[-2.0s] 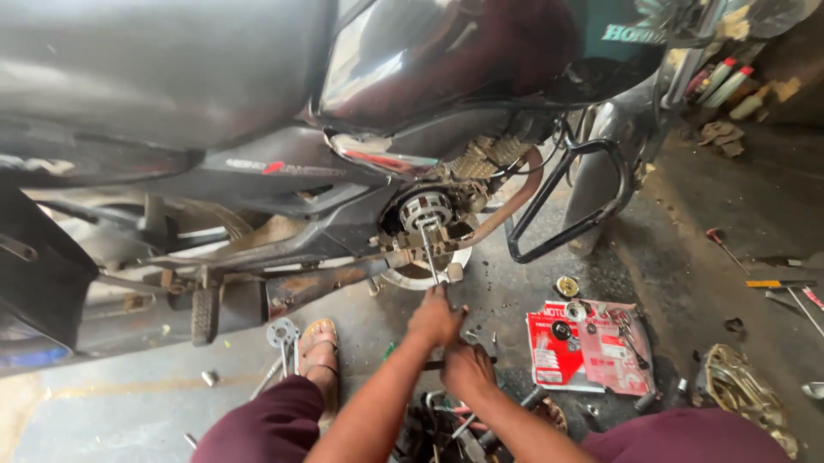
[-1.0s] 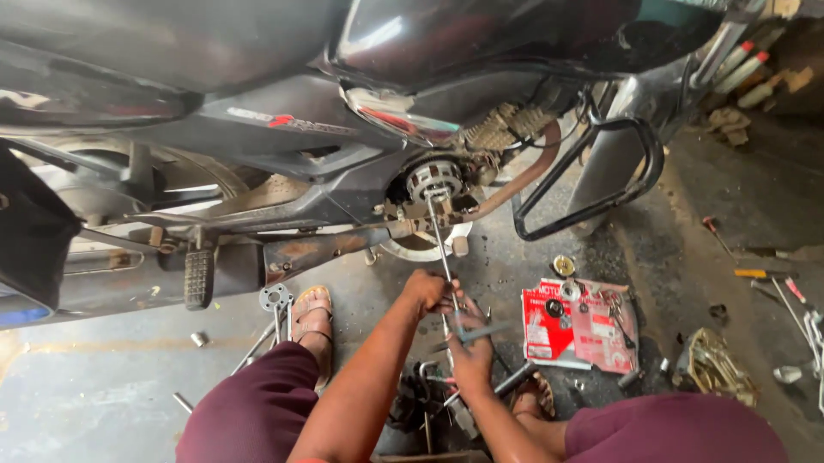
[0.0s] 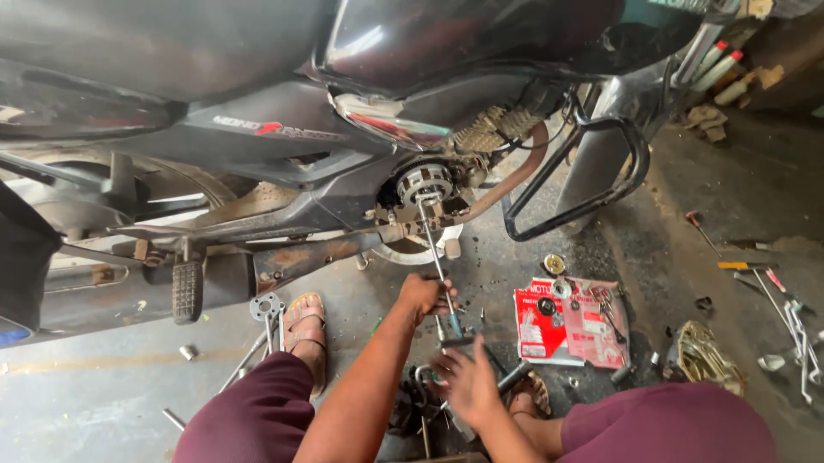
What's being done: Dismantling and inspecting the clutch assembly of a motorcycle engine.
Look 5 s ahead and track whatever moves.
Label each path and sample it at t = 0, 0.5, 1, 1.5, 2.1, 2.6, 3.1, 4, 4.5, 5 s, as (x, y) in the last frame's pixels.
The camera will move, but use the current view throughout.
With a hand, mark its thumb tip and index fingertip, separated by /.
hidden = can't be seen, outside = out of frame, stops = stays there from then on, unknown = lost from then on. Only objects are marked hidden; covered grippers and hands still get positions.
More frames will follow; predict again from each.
right hand: (459, 356)/(464, 347) (466, 346)/(452, 344) (450, 339)/(454, 332) (457, 338)/(453, 322) (439, 351)/(403, 356) (453, 345)/(466, 329) (450, 337)/(446, 323) (451, 338)/(456, 328) (448, 336)/(451, 331) (457, 336)/(457, 321)

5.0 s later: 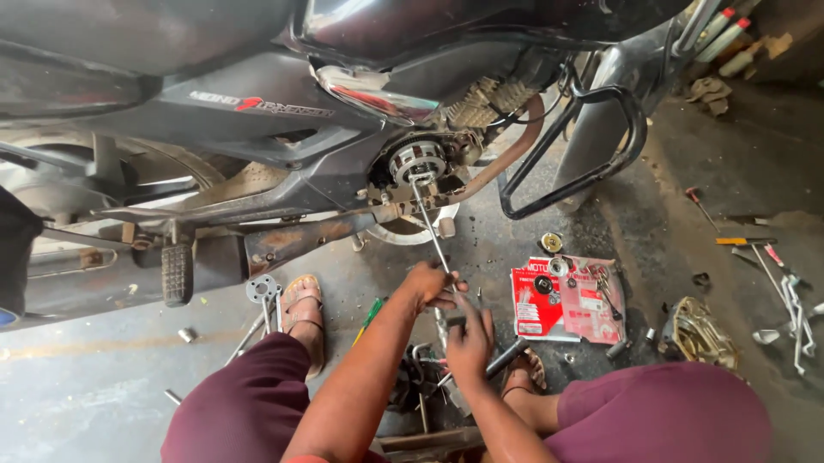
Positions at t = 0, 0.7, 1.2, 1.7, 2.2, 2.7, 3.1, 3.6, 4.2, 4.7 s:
right hand: (458, 323)/(458, 308) (444, 328)/(456, 309) (450, 318)/(457, 312) (461, 324)/(451, 315) (421, 353)/(423, 332) (436, 341)/(435, 314) (447, 324)/(456, 304) (451, 325)/(458, 311) (458, 342)/(451, 344) (439, 362)/(443, 364)

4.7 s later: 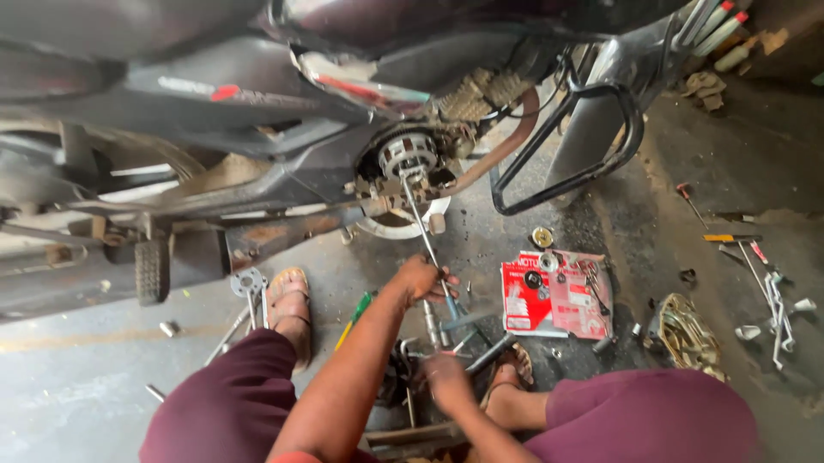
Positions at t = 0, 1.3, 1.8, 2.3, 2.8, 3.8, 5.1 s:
T-handle socket wrench with blue handle: (435, 265) (433, 274) (427, 275) (433, 283) (445, 268) (441, 280) (443, 285)
left hand: (442, 270)/(442, 265) (434, 262)/(433, 252) (426, 250)/(429, 248) (391, 189)/(395, 202) (396, 191)/(403, 197) (399, 196)/(401, 201) (404, 197)/(403, 201)
right hand: (430, 357)/(434, 359) (449, 352)/(455, 329) (462, 276)/(466, 279) (440, 322)/(429, 315) (452, 307)/(432, 300) (457, 319)/(431, 300) (451, 331)/(445, 324)

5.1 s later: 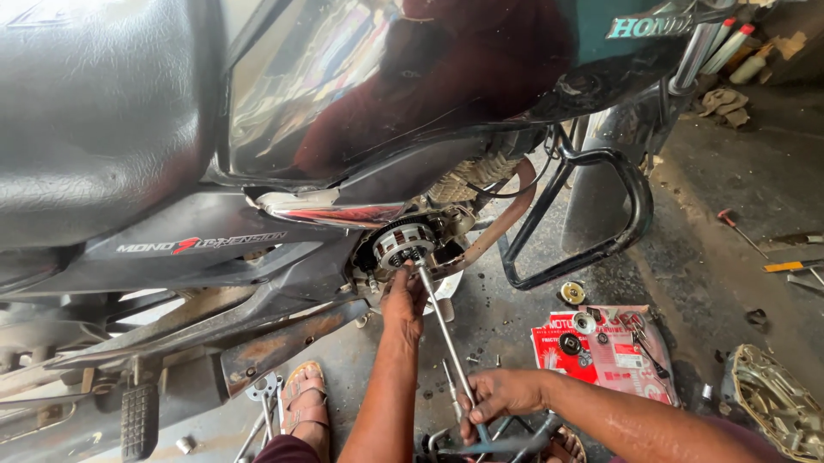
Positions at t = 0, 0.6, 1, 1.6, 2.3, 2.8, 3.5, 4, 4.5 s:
T-handle socket wrench with blue handle: (458, 367) (475, 424) outside stops
square metal clutch lifter plate: (411, 260) (405, 297) (454, 358) (480, 343) (496, 334) (513, 328) stops
bunch of clutch springs: hidden hidden (384, 240) (384, 240) (384, 240) (395, 245) (400, 245) (431, 260) (501, 330)
left hand: (407, 265)/(408, 267) (405, 286)/(399, 296) (442, 345)/(447, 342) (452, 337)/(450, 333) (429, 343)/(424, 347) (394, 250)/(376, 251) (376, 277)/(374, 277) (398, 257)/(405, 264) (503, 340)/(492, 319)
right hand: (474, 420)/(467, 409) outside/(496, 461) (478, 349)/(463, 355) (494, 333)/(492, 330) (478, 323)/(481, 320) (400, 251)/(403, 233) (407, 246)/(412, 233) (434, 269)/(446, 258) (509, 321)/(489, 315)

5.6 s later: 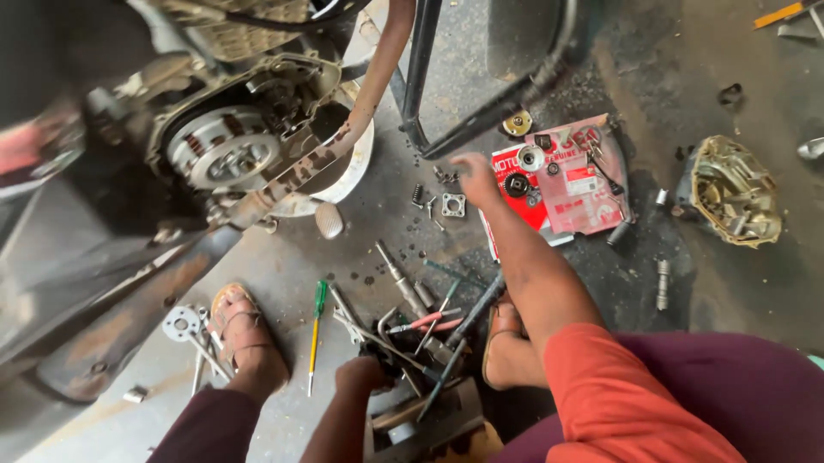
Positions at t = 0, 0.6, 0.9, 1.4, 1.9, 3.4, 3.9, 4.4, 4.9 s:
bunch of clutch springs: (444, 175) (430, 192) stops
dark cloth rag: (380, 356) (388, 337) (412, 346) (356, 363) (369, 354) (376, 428) stops
clutch holder tool with round plate: (184, 327) (184, 327) (184, 327) (184, 327) (184, 327) (84, 455) (182, 280) (180, 249) (181, 240)
left hand: (391, 381)/(378, 373) (377, 313)/(369, 304) (411, 342)/(401, 318) (360, 326)/(360, 317) (347, 341)/(350, 321) (127, 453)/(123, 451) (180, 318)/(180, 293) (193, 279)/(183, 259) (179, 273)/(178, 254)
right hand: (460, 180)/(456, 161) (385, 302)/(369, 308) (401, 288)/(397, 281) (371, 343)/(361, 332) (357, 328)/(352, 313) (331, 340)/(334, 337) (219, 261)/(210, 219) (218, 225)/(214, 200) (220, 215)/(233, 197)

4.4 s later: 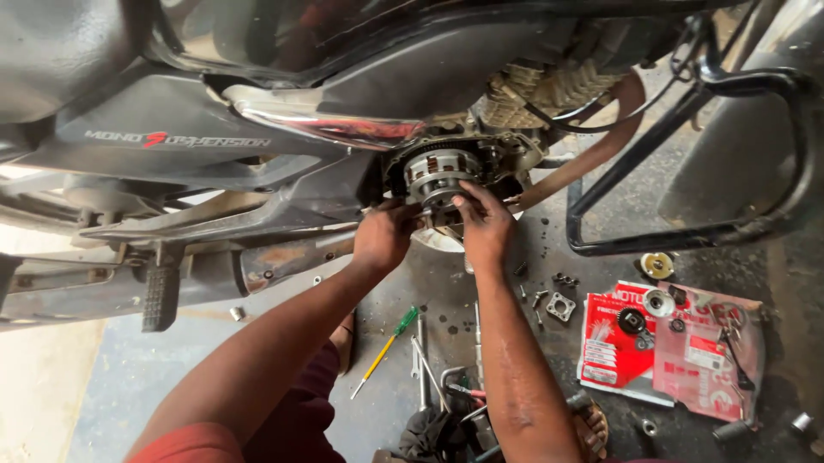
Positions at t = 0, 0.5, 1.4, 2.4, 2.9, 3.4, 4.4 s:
dark cloth rag: (431, 435) (431, 435) (431, 435) (431, 435) (431, 435) (414, 433) outside
clutch holder tool with round plate: (438, 201) (440, 196) (445, 176) (448, 201) (409, 210) (251, 284) (251, 284)
left hand: (419, 224)/(420, 209) (410, 216)/(415, 205) (364, 221)/(364, 225) (318, 248)/(336, 231) (323, 240)/(305, 260) (281, 396)/(287, 329) (355, 453)/(375, 419)
right hand: (456, 201)/(463, 184) (461, 195)/(476, 188) (461, 179)/(475, 175) (472, 207)/(483, 191) (504, 235)/(506, 230) (429, 432)/(445, 414) outside/(379, 411)

